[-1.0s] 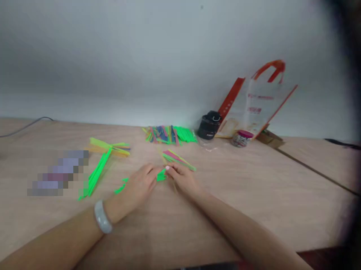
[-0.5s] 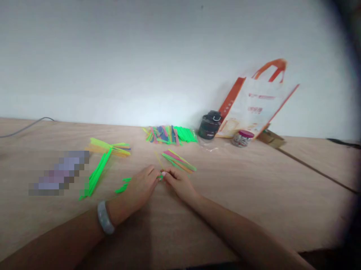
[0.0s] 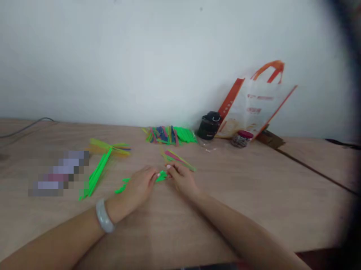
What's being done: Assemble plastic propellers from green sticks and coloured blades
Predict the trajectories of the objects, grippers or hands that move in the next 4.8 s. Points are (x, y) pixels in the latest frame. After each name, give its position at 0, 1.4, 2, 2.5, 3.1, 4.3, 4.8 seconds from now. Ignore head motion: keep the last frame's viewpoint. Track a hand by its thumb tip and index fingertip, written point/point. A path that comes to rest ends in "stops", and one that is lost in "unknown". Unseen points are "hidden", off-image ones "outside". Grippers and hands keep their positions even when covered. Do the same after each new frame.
yellow propeller blade: (109, 146) (109, 146) (108, 146) (157, 164) (164, 175) (166, 162) (167, 161)
green plastic stick: (158, 175) (152, 180) (152, 180) hidden hidden hidden hidden
green plastic stick: hidden hidden (97, 185) (109, 184) (119, 189) (123, 194) (132, 189)
left hand: (157, 174)/(157, 178) (150, 171)/(150, 166) (109, 151)/(108, 150) (148, 165)/(151, 163) (157, 179)/(157, 180) (160, 184)/(164, 177) (153, 178)/(156, 173)
right hand: (170, 164)/(167, 169) (171, 167)/(167, 167) (169, 169)/(167, 170) (168, 164)/(164, 172) (160, 174)/(163, 179) (170, 165)/(168, 164) (171, 165)/(169, 165)

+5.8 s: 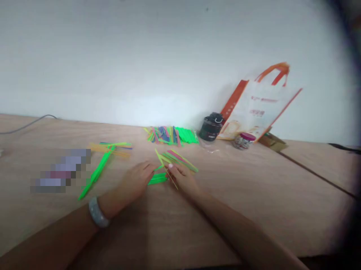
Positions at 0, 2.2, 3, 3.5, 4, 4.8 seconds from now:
orange propeller blade: hidden (107, 151) (107, 151) (115, 149) (120, 148) (167, 170)
green plastic stick: (157, 169) (124, 189) (141, 185) hidden hidden hidden
green plastic stick: hidden hidden hidden hidden (114, 168) (119, 188)
left hand: (153, 171)/(158, 169) (160, 185)/(165, 175) (124, 159)/(120, 157) (113, 158)/(114, 158) (119, 154)/(116, 152) (157, 177)/(160, 174)
right hand: (168, 165)/(165, 172) (170, 167)/(168, 166) (170, 170)/(167, 171) (169, 170)/(167, 172) (166, 174)/(162, 173) (165, 169)/(163, 176)

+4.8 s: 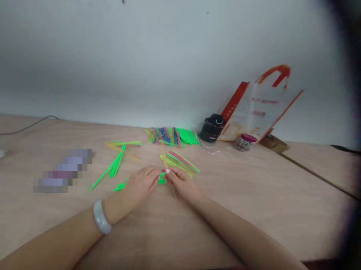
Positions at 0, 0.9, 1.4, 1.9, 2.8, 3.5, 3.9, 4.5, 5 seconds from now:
orange propeller blade: (168, 172) (163, 174) (163, 173) (165, 173) (175, 163) hidden hidden hidden hidden
orange propeller blade: (122, 152) (122, 152) (122, 152) (122, 152) (122, 152) (122, 152) (121, 156) (167, 175) (164, 177)
green plastic stick: (121, 188) (118, 196) (139, 186) (159, 177) (126, 194) (144, 188) (144, 188) hidden hidden
green plastic stick: (105, 173) (105, 173) (105, 173) (105, 173) (105, 173) (105, 173) (119, 159) (121, 192) (118, 192)
left hand: (159, 178)/(161, 175) (159, 180)/(159, 181) (159, 179)/(159, 181) (160, 175)/(161, 180) (162, 188)/(166, 182) (148, 169)/(149, 166) (118, 155)/(116, 159) (158, 179)/(157, 180) (157, 180)/(157, 181)
right hand: (166, 170)/(164, 178) (162, 176)/(161, 179) (162, 175)/(162, 180) (164, 171)/(163, 177) (177, 161)/(175, 161) (171, 169)/(168, 169) (169, 171)/(166, 174) (166, 170)/(164, 177) (162, 175)/(163, 181)

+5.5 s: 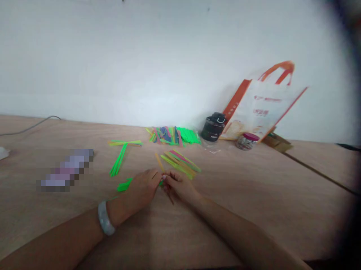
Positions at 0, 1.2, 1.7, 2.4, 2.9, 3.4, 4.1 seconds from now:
orange propeller blade: (164, 177) (172, 160) (171, 162) hidden hidden hidden hidden
yellow propeller blade: (125, 143) (125, 143) (125, 143) (125, 143) (123, 145) (126, 145) (166, 172)
green plastic stick: (160, 179) (160, 177) (123, 193) (143, 190) (143, 190) hidden hidden
green plastic stick: hidden hidden hidden (117, 161) (121, 153) (119, 151) (122, 193)
left hand: (159, 179)/(158, 182) (161, 174)/(155, 185) (162, 188)/(166, 180) (147, 167)/(148, 162) (120, 156)/(119, 152) (119, 151)/(118, 150) (160, 177)/(159, 178)
right hand: (162, 176)/(165, 182) (177, 160)/(174, 166) (175, 163)/(173, 163) (171, 170)/(168, 171) (169, 173)/(167, 175) (170, 172)/(167, 175) (165, 172)/(163, 176)

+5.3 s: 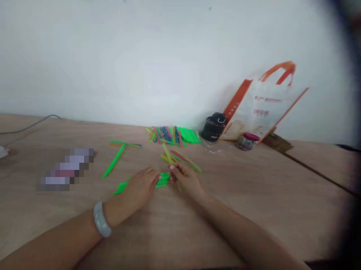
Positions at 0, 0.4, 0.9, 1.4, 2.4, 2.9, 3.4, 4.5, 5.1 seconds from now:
green propeller blade: (124, 143) (124, 143) (124, 143) (124, 143) (170, 167) (164, 174) (163, 175) (174, 159) (177, 161)
green plastic stick: (122, 191) (124, 191) (133, 191) (141, 191) hidden hidden hidden hidden hidden
green plastic stick: (115, 161) (115, 161) (115, 161) (129, 165) (162, 173) (121, 194) (159, 179) (123, 193) (141, 192)
green plastic stick: hidden hidden hidden hidden (113, 164) (113, 164) (113, 164) (113, 164) (120, 156)
left hand: (159, 177)/(158, 181) (162, 189)/(165, 186) (160, 187)/(164, 180) (129, 156)/(130, 151) (157, 177)/(162, 174) (160, 180)/(161, 181) (160, 181)/(158, 184) (159, 188)/(163, 178) (129, 156)/(129, 151)
right hand: (172, 165)/(172, 173) (177, 163)/(175, 163) (176, 165)/(173, 165) (168, 173)/(166, 173) (170, 168)/(170, 174) (162, 177)/(162, 182) (163, 177)/(165, 184) (177, 164)/(175, 165) (168, 174)/(164, 173)

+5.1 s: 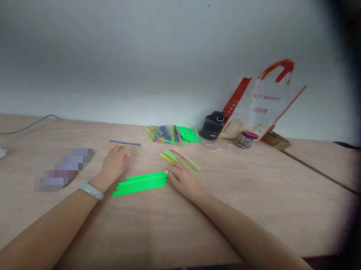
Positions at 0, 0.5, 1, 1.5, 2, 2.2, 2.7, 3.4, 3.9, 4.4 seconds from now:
orange propeller blade: (124, 145) (126, 144) (170, 167) (163, 173) (164, 173) (163, 172) (183, 153) (173, 160) hidden hidden
green plastic stick: (118, 155) (122, 150) (161, 172) (121, 193) (160, 177) (160, 176) (158, 173) (124, 193) (140, 191) (140, 191)
left hand: (128, 154)/(128, 149) (119, 152)/(122, 151) (158, 176)/(161, 175) (160, 180)/(160, 181) (160, 176)/(160, 181) (160, 174)/(157, 182) (158, 172)/(153, 182) (160, 187)/(162, 179) (137, 161)/(138, 155) (120, 154)/(123, 150)
right hand: (168, 171)/(164, 171) (167, 171)/(164, 172) (169, 166)/(167, 173) (163, 175)/(160, 179) (163, 173)/(162, 180) (163, 171)/(163, 179) (180, 156)/(176, 162) (173, 165)/(172, 165) (174, 164)/(172, 164) (171, 171)/(164, 166)

